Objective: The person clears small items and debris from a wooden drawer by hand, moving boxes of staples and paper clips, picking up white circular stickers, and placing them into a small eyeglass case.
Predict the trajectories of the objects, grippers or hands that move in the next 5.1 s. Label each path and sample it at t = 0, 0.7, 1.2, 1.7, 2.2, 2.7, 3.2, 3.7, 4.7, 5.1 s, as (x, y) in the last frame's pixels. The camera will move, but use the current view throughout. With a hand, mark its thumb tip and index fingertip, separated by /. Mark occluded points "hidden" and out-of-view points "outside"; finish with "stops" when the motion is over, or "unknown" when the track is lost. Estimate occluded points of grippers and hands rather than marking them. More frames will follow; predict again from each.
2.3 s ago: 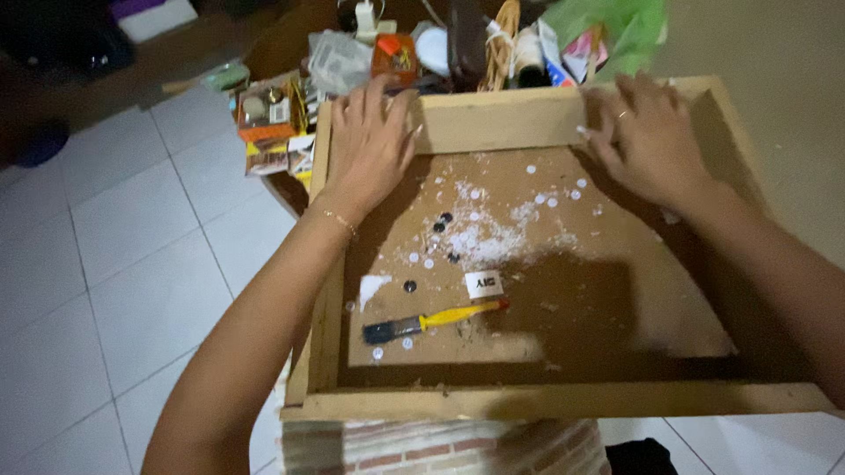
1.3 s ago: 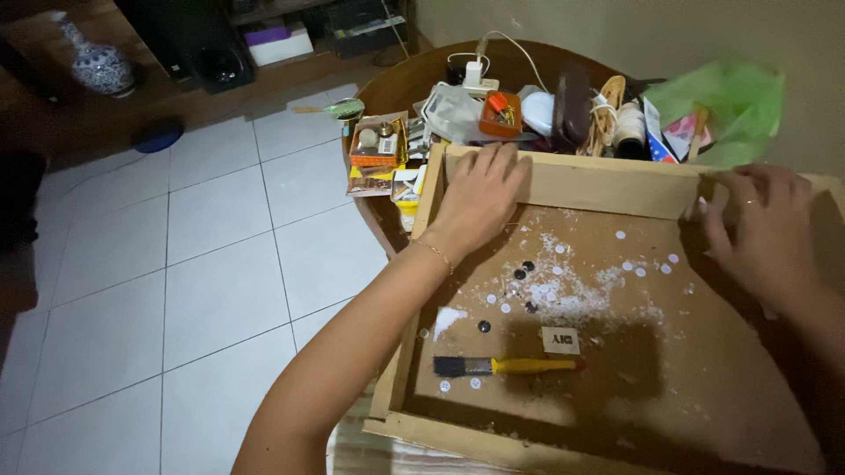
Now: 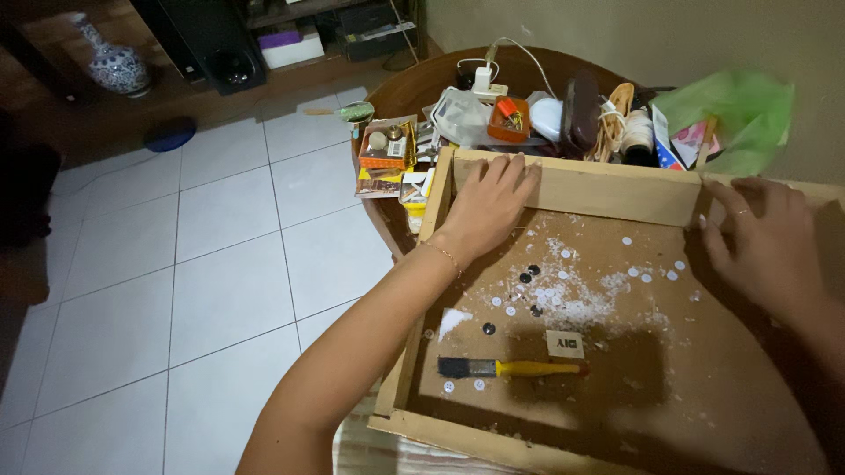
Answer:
white and pink blister card package: (426, 140) (426, 140) (426, 140) (426, 140) (426, 140) (397, 132) (404, 137) (402, 133) (405, 110) (410, 93)
stack of yellow and orange hardware packs: (385, 156) (385, 156) (385, 156) (385, 156) (372, 149) (361, 163) (350, 179) (348, 182) (373, 173) (387, 166)
left hand: (509, 205)/(533, 162) (394, 84)/(381, 89) (397, 95)/(390, 106) (313, 113)/(325, 135) (351, 173)/(361, 198) (338, 187)/(343, 209) (328, 207)/(334, 229) (327, 212)/(331, 235) (354, 198)/(364, 212) (366, 168)/(357, 185)
right hand: (712, 226)/(720, 189) (721, 226)/(717, 191) (468, 83)/(466, 57) (443, 91)/(439, 71) (460, 99)/(456, 76) (403, 128)/(399, 118) (410, 158)/(413, 145) (408, 154)/(409, 146) (408, 142)/(416, 130) (415, 113)/(422, 119)

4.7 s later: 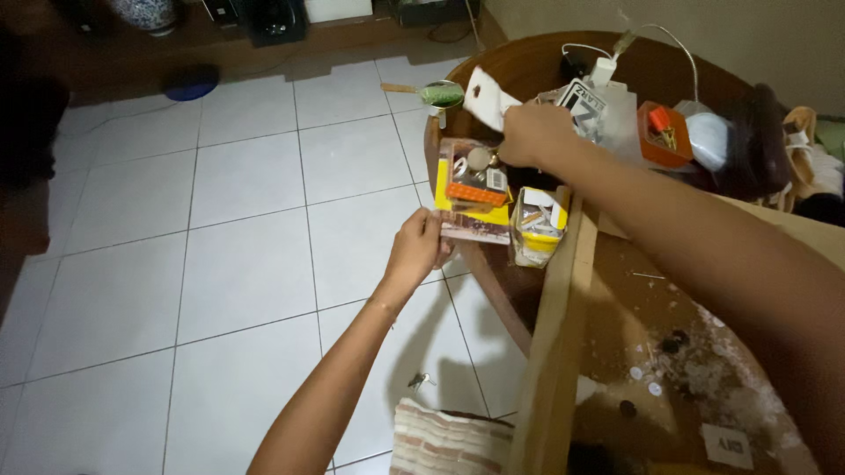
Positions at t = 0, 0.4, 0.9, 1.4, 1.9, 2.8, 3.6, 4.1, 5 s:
white and pink blister card package: (494, 103) (511, 84) (508, 73) (470, 11) outside outside (743, 378) (793, 268) (787, 279)
stack of yellow and orange hardware packs: (474, 189) (493, 180) stops
left hand: (438, 213)/(447, 231) (456, 175)/(435, 192) (512, 83)/(503, 102) outside/(481, 28) outside outside outside outside/(796, 193) outside
right hand: (511, 151)/(520, 135) (537, 118)/(541, 126) (542, 112)/(542, 125) (605, 76)/(607, 82) outside/(671, 22) outside outside outside outside

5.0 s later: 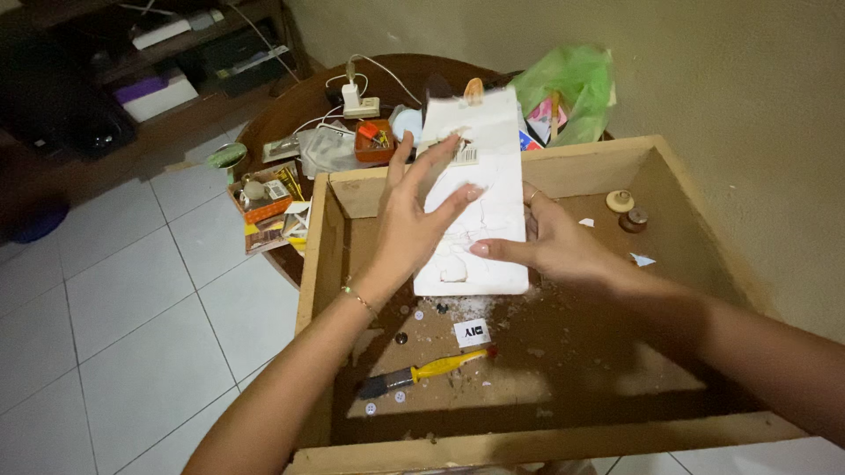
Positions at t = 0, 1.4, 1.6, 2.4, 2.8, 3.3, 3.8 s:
white and pink blister card package: (471, 194) (438, 195) (445, 203) (434, 203) (435, 206) (432, 207) (449, 220)
small white button: (529, 245) (529, 245) (528, 212) hidden hidden hidden hidden
small white button: (551, 239) (551, 239) (551, 239) (551, 239) (551, 239) (553, 235) (493, 201)
left hand: (473, 196)/(451, 140) (428, 176)/(418, 156) (434, 185)/(425, 164) (419, 181)/(421, 171) (422, 182)/(422, 172) (418, 182)/(419, 174) (442, 195)/(443, 183)
right hand: (483, 249)/(489, 199) (543, 251)/(541, 234) (538, 218)/(534, 204) (554, 220)/(553, 218) (564, 246)/(559, 233) (564, 241)/(558, 232) (512, 208)/(503, 194)

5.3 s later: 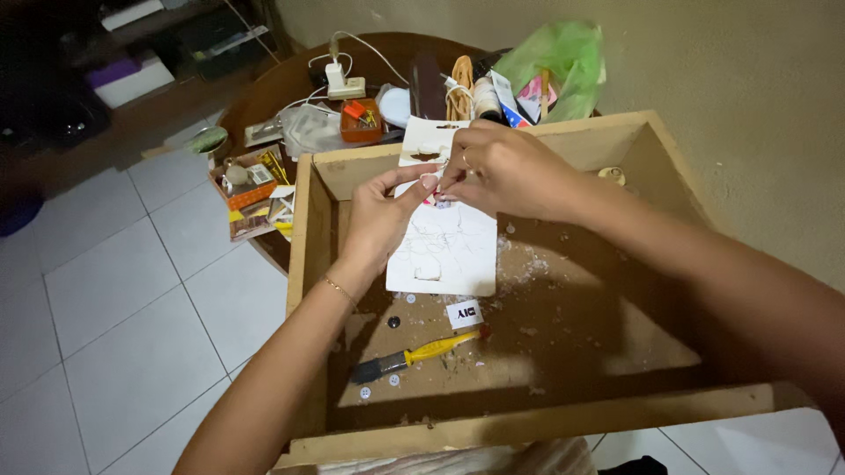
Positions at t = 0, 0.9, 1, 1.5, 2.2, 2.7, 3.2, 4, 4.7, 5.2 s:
white and pink blister card package: (442, 214) (443, 218) (444, 218) (442, 217) (423, 188) (417, 182) (439, 203) (393, 172) (408, 179) (436, 196)
small white button: hidden hidden hidden hidden (545, 211) (546, 205) (443, 179) hidden hidden hidden
small white button: (510, 228) (510, 228) (510, 228) (510, 228) (510, 228) (510, 228) (510, 228) (510, 231) (512, 225) (467, 176)
left hand: (434, 181)/(437, 171) (433, 180)/(438, 173) (433, 182)/(437, 175) (429, 178)/(435, 170) (397, 150)/(404, 148) (384, 150)/(386, 151) (413, 160)/(419, 159) (358, 140)/(360, 139) (377, 143)/(379, 141) (408, 158)/(412, 153)
right hand: (449, 197)/(450, 179) (451, 203)/(449, 189) (450, 205)/(446, 192) (459, 200)/(456, 188) (552, 211)/(554, 198) (552, 210)/(558, 200) (450, 183)/(450, 168) (515, 230)/(511, 223) (520, 229)/(524, 222) (474, 176)/(476, 168)

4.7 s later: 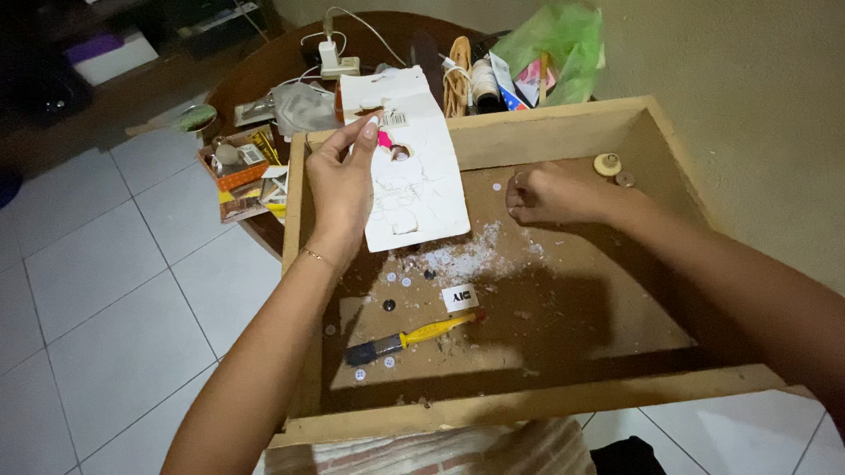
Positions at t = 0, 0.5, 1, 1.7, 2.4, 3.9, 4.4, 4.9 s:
white and pink blister card package: (407, 161) (434, 179) (428, 177) (404, 165) (405, 166) (332, 136) (170, 130) (123, 153)
small white button: (510, 211) (466, 160) hidden hidden hidden hidden hidden hidden
small dark metal ring: hidden hidden hidden hidden hidden (501, 163) (377, 92) (344, 74)
left hand: (376, 123)/(377, 121) (408, 139)/(411, 134) (404, 138)/(410, 143) (371, 124)/(379, 136) (374, 125)/(385, 134) (277, 114)/(300, 106) (99, 126)/(113, 113) (48, 152)/(58, 135)
right hand: (517, 216)/(522, 209) (474, 159)/(476, 151) (496, 128)/(497, 132) (514, 232)/(511, 221) (540, 214)/(538, 197) (517, 155)/(521, 156) (386, 85)/(387, 79) (345, 74)/(351, 65)

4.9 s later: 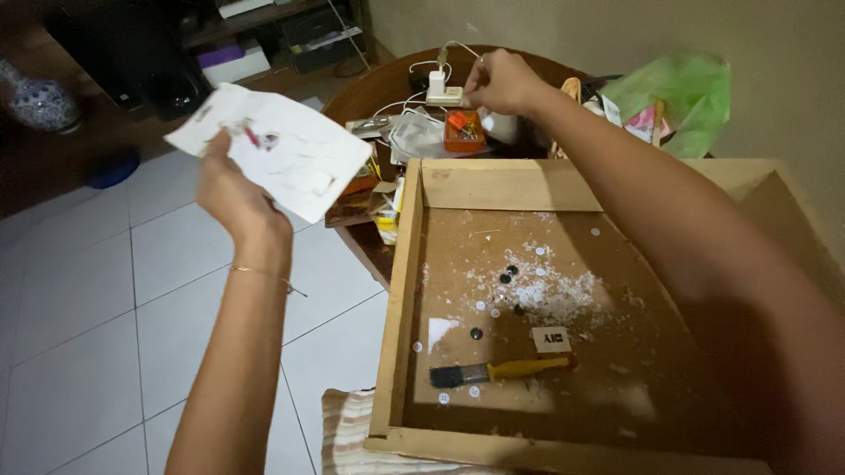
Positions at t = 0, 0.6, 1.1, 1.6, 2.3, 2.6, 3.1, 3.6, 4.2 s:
white and pink blister card package: (275, 148) (498, 144) (520, 178) (519, 176) (517, 182) (530, 195) (521, 184) (530, 186) (533, 173)
small white button: (595, 232) (595, 232) (589, 233) (595, 240) (601, 249) (598, 183) (553, 178) hidden hidden
left hand: (223, 138)/(229, 124) (432, 110)/(458, 99) (460, 135)/(491, 136) (461, 134)/(497, 137) (462, 136)/(495, 141) (479, 145)/(507, 152) (468, 137)/(504, 143) (466, 140)/(496, 138) (463, 139)/(505, 137)
right hand: (466, 102)/(473, 95) (606, 242)/(606, 227) (606, 235)/(601, 223) (608, 241)/(604, 228) (611, 250)/(614, 240) (611, 177)/(616, 177) (570, 188)/(564, 171) (549, 224)/(543, 175) (540, 231)/(547, 171)

